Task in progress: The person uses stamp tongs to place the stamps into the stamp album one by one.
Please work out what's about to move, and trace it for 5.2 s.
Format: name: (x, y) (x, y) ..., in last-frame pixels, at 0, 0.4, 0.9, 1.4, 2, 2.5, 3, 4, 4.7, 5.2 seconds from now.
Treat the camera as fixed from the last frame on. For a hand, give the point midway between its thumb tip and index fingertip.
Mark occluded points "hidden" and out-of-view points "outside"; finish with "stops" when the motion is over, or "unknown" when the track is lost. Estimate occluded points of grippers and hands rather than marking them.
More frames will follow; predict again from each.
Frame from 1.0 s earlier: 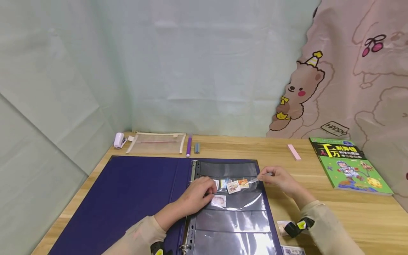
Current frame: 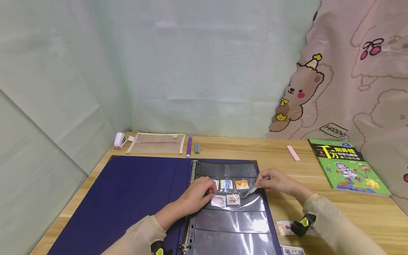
metal stamp tongs: (254, 188) (254, 188) (258, 184) (273, 179) (297, 186) (311, 202) (318, 214) (316, 212) (313, 213) (312, 214)
right hand: (251, 187) (251, 187) (256, 182) (271, 180) (297, 187) (310, 202) (316, 213) (314, 211) (311, 211) (308, 212)

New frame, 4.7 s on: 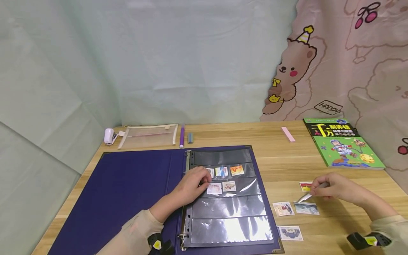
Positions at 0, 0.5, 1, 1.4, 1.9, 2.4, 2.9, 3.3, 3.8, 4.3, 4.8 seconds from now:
metal stamp tongs: (309, 194) (307, 195) (304, 196) (302, 195) (300, 196) (299, 195) (299, 195) (301, 192) (302, 182) (292, 174) (282, 167)
beige stamp with dark figures: (283, 209) (281, 210) (281, 211) (281, 211) (281, 211) (281, 211) (282, 211) (283, 208) (281, 197) (271, 187) (261, 179)
right hand: (307, 193) (304, 194) (301, 195) (299, 194) (297, 195) (295, 195) (295, 194) (298, 190) (298, 181) (290, 174) (280, 167)

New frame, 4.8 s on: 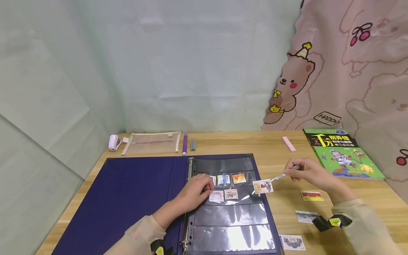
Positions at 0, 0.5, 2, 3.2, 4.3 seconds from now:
metal stamp tongs: (284, 174) (273, 170) (262, 171) (263, 174) (266, 179)
beige stamp with dark figures: (263, 186) (253, 179) (243, 180) (243, 183) (246, 189)
right hand: (281, 174) (271, 169) (258, 171) (259, 174) (262, 179)

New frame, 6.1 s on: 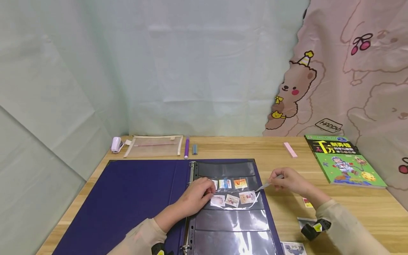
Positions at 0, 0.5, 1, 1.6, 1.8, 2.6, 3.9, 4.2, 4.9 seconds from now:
metal stamp tongs: (268, 184) (269, 182) (268, 183) (279, 179) (285, 181) (311, 185) (342, 195) (346, 197) (345, 198)
left hand: (206, 194) (206, 195) (206, 195) (207, 195) (207, 195) (209, 207) (205, 217) stops
right hand: (264, 184) (264, 182) (265, 182) (277, 180) (282, 182) (309, 187) (337, 194) (341, 196) (342, 198)

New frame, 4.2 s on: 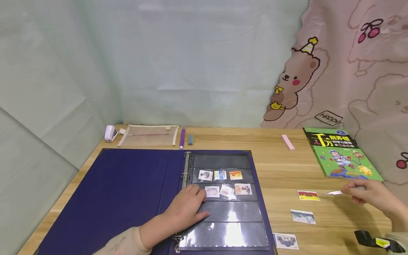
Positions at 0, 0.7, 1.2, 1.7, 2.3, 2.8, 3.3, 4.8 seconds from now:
metal stamp tongs: (342, 192) (341, 192) (340, 194) (340, 197) (337, 195) (335, 195) (331, 193) (323, 189)
red and yellow stamp: (309, 196) (309, 196) (306, 197) (306, 198) (304, 198) (303, 198) (301, 198) (296, 195)
right hand: (337, 191) (338, 193) (337, 195) (337, 197) (333, 196) (332, 196) (327, 193) (319, 190)

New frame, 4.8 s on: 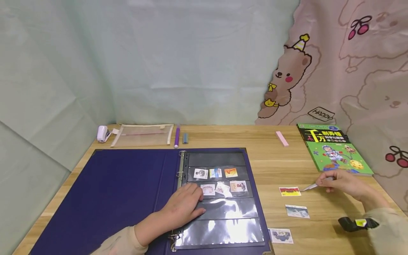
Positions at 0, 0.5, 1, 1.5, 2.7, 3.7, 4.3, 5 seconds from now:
metal stamp tongs: (317, 184) (322, 180) (318, 173) (297, 167) (248, 173) (240, 184) (239, 188) (240, 190)
red and yellow stamp: (290, 191) (292, 187) (287, 179) (268, 175) (222, 184) (213, 197) (214, 206) (215, 208)
right hand: (313, 185) (319, 181) (316, 173) (295, 167) (245, 173) (235, 184) (234, 189) (236, 190)

